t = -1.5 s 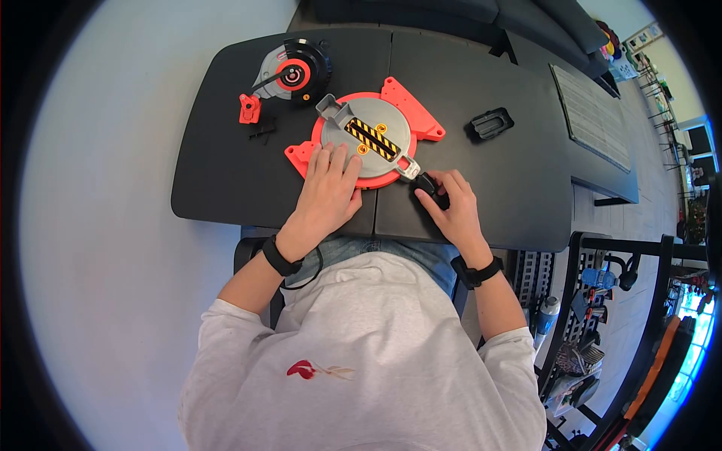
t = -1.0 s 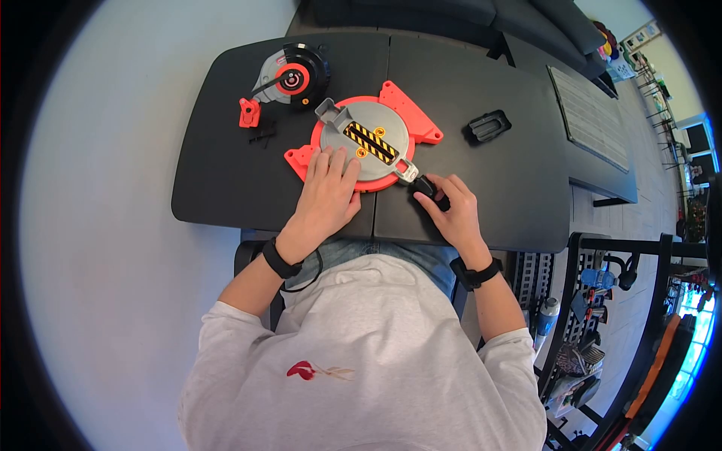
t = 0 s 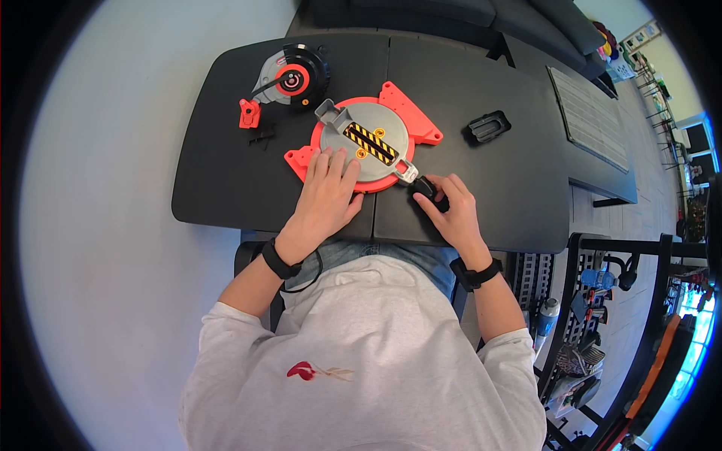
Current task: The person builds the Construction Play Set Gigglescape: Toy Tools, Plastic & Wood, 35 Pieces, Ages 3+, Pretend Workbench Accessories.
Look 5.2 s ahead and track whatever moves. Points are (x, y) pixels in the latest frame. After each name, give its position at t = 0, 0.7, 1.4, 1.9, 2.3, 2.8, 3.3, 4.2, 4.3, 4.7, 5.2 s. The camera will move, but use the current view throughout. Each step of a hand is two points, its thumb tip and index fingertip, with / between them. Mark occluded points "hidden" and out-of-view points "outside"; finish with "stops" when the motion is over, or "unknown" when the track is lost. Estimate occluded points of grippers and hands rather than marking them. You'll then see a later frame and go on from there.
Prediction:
left hand: (353, 195)/(353, 162) (355, 194)/(354, 163) (355, 194)/(354, 164) (355, 194)/(355, 163) (353, 192)/(354, 162) (355, 191)/(355, 160) (355, 192)/(355, 160) (354, 192)/(355, 160) (353, 192)/(354, 160) (351, 190)/(353, 161) (346, 182)/(349, 159)

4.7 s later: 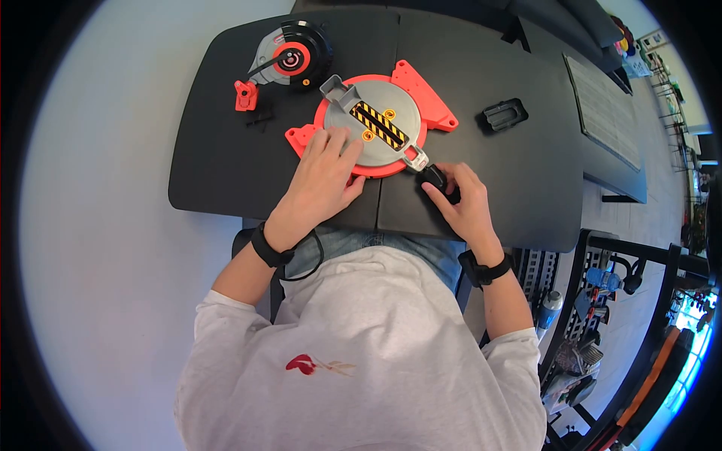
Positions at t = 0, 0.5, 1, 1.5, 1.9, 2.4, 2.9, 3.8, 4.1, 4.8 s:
toy miter saw head, black and red: (290, 60) (290, 60) (290, 60) (290, 60) (290, 60) (290, 60) (290, 60) (290, 60) (292, 58) (326, 29)

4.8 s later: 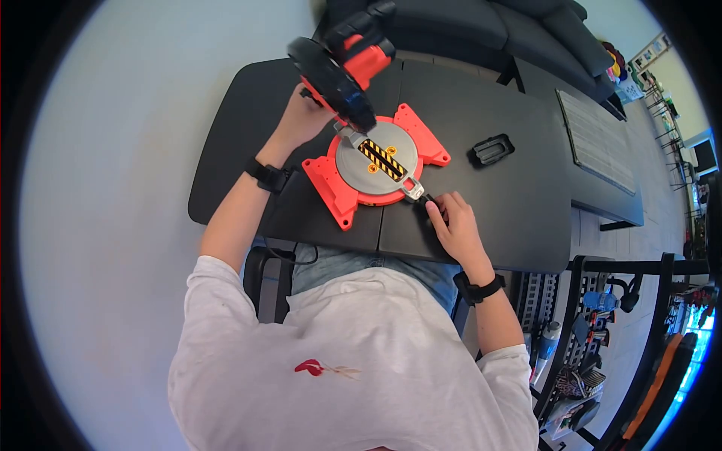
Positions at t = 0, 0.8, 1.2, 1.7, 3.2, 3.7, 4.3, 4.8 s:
toy miter saw head, black and red: (341, 74) (365, 83) (376, 102) (382, 118) stops
small black fence piece: hidden hidden hidden hidden (306, 136) (329, 149) stops
small black fence piece: (280, 152) (280, 152) (280, 152) (280, 152) hidden hidden hidden (292, 142)
left hand: (343, 102)/(345, 88) (352, 115)/(349, 101) (351, 121)/(350, 106) (350, 130)/(354, 111) (311, 149)/(307, 141) (319, 157)/(322, 146) (321, 161)/(321, 154) (288, 150)/(284, 141)

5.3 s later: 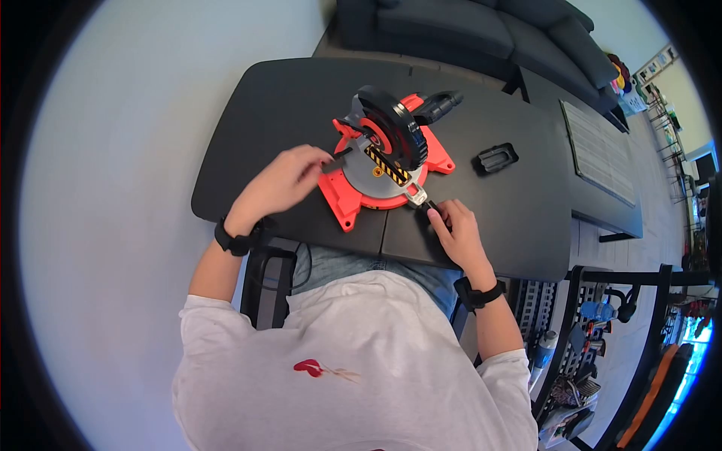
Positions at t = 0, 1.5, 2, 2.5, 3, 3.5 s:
left hand: (318, 167)/(327, 158) (358, 207)/(358, 173) stops
right hand: (429, 214)/(437, 215) (431, 125)/(425, 120) (422, 123)/(415, 115) (425, 127)/(415, 118) (435, 199)/(440, 197) (431, 211)/(435, 208)

